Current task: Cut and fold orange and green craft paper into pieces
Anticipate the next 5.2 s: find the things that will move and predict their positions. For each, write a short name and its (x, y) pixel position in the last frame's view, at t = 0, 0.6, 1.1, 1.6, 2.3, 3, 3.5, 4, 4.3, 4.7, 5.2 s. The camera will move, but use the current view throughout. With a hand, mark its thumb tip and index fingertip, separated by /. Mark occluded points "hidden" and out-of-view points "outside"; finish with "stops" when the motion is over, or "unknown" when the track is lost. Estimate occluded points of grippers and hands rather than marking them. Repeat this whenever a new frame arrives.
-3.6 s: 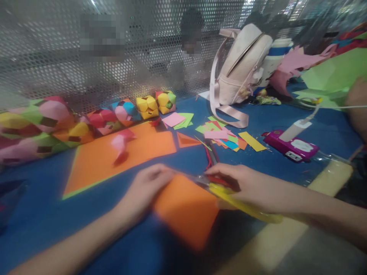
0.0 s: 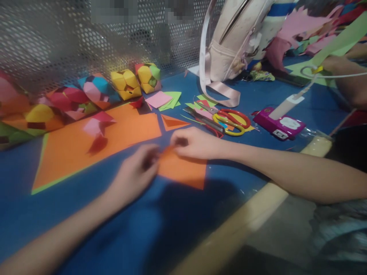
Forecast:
small orange paper sheet: (182, 168) (179, 170) (178, 174) (158, 136) (167, 167) (179, 166) (188, 162) (192, 166) (191, 166) (180, 165) (170, 145)
left hand: (159, 163)/(160, 151) (153, 158)/(154, 148) (152, 158)/(155, 160) (138, 144)/(132, 139) (153, 150)/(152, 150) (156, 156)/(153, 165) (162, 160)/(158, 174) (165, 167)/(161, 164) (167, 167)/(164, 162) (159, 158)/(154, 165) (163, 179)/(160, 184)
right hand: (176, 151)/(173, 151) (171, 152)/(169, 154) (172, 159)/(169, 163) (174, 141)/(177, 142) (173, 149)/(165, 143) (173, 135)/(177, 135) (173, 137)/(174, 138) (178, 146)/(174, 149) (175, 146)/(172, 149) (173, 139)/(182, 148) (178, 132)/(184, 132)

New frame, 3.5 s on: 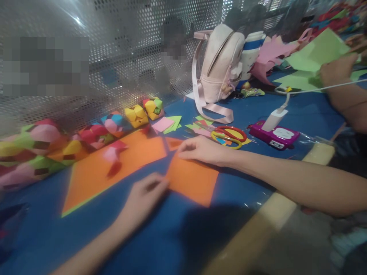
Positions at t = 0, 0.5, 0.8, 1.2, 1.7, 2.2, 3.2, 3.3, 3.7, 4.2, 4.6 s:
small orange paper sheet: (192, 179) (197, 182) (196, 183) (186, 182) (174, 164) (197, 184) (197, 190) stops
left hand: (169, 179)/(166, 192) (172, 185)/(169, 182) (173, 185)/(171, 180) (166, 177)/(163, 184) (169, 196)/(168, 202) (174, 183)/(172, 177) (172, 189)/(175, 192) (172, 190)/(175, 193) stops
right hand: (176, 157)/(178, 158) (182, 164)/(179, 167) (180, 165)/(178, 167) (177, 159)/(185, 166) (180, 152)/(186, 152) (184, 168)/(182, 172) (197, 187)/(209, 191) (200, 186)/(211, 192) (203, 184)/(215, 191) stops

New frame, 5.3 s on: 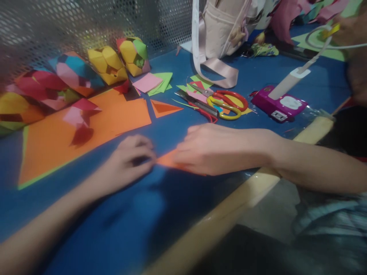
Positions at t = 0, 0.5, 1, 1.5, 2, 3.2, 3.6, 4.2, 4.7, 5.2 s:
small orange paper sheet: (173, 160) (171, 159) (174, 159) (187, 158) (184, 160) (157, 136) (153, 152) (156, 129) (169, 150) (168, 146)
left hand: (153, 160)/(155, 165) (160, 155)/(154, 162) (157, 154)/(155, 160) (157, 155)/(158, 158) (151, 157)/(152, 151) unknown
right hand: (183, 163)/(187, 166) (182, 163)/(176, 165) (188, 158)/(191, 162) (202, 136)/(209, 142) (186, 153)/(185, 149) (161, 140)/(151, 125) (163, 154)/(148, 141) (162, 129)/(156, 123) (179, 153)/(182, 153) (176, 155)/(184, 159)

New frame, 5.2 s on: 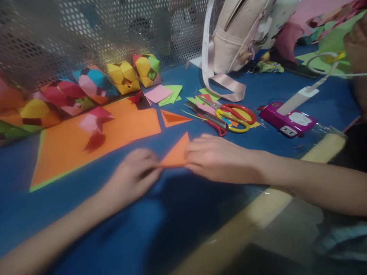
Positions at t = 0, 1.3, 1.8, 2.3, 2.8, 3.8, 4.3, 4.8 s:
small orange paper sheet: (178, 155) (178, 153) (178, 153) (179, 155) (178, 153) (180, 153) (158, 137) (151, 136)
red and black utility knife: (210, 120) (210, 120) (210, 120) (210, 120) (210, 120) (210, 120) (210, 120) (208, 107)
left hand: (161, 167)/(163, 173) (161, 159)/(154, 168) (161, 160)/(154, 168) (165, 160)/(174, 155) (158, 164)/(164, 168) (166, 163)/(173, 159) (144, 155)/(147, 144) (147, 154)/(145, 144)
right hand: (185, 165)/(193, 169) (188, 153)/(196, 156) (188, 154)/(190, 157) (185, 154)/(181, 152) (190, 161)/(193, 168) (209, 128)/(205, 131) (225, 108)/(224, 114) (214, 119)/(207, 107)

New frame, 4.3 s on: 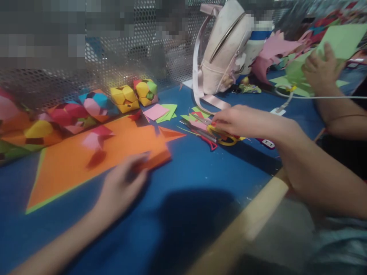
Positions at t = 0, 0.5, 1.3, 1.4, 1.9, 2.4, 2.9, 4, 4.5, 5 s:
red and black utility knife: (204, 136) (201, 124) (189, 143) (189, 144) (191, 144) (191, 146) (192, 147) (190, 154) (187, 157) (184, 160)
left hand: (144, 170)/(147, 160) (147, 169)/(145, 159) (152, 158)/(155, 154) (152, 158)/(155, 154) (151, 162)/(162, 158) (152, 166)/(163, 160) (152, 166)/(163, 160) (152, 161)/(162, 162) (150, 160)/(160, 157) (152, 160)/(161, 157)
right hand: (215, 125)/(215, 131) (207, 135)/(200, 124) (202, 150)/(190, 146) (202, 150)/(191, 148) (200, 149)/(193, 148) (200, 152)/(194, 150) (200, 153)/(193, 152) (198, 159)/(190, 158) (196, 162)/(187, 160) (192, 164)/(182, 163)

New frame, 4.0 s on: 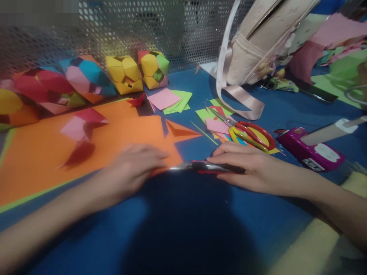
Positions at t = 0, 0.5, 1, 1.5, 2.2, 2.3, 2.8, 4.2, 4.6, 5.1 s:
small orange paper sheet: (169, 156) (169, 156) (169, 156) (169, 157) (168, 158) (169, 158) (162, 159) (178, 140) (178, 140) (166, 135)
red and black utility knife: (210, 167) (205, 170) (200, 173) (195, 177) (177, 188) (174, 195) (188, 191) stops
narrow orange paper strip: hidden hidden hidden hidden hidden hidden hidden (199, 109) (210, 109) (218, 108)
left hand: (155, 166)/(167, 168) (152, 165)/(166, 160) (154, 165)/(167, 160) (155, 164)/(168, 160) (155, 163)/(168, 159) (156, 165)/(168, 159) (163, 177)/(169, 151) (159, 170)/(158, 148) (159, 166)/(159, 150) (146, 155)/(146, 138)
right hand: (219, 174)/(206, 169) (215, 177)/(202, 171) (209, 180)/(196, 176) (203, 184)/(191, 178) (191, 195)/(178, 189) (189, 200)/(178, 193) (175, 161)/(163, 152) (217, 104)/(202, 102) (206, 115)/(207, 125) (178, 143)/(183, 153)

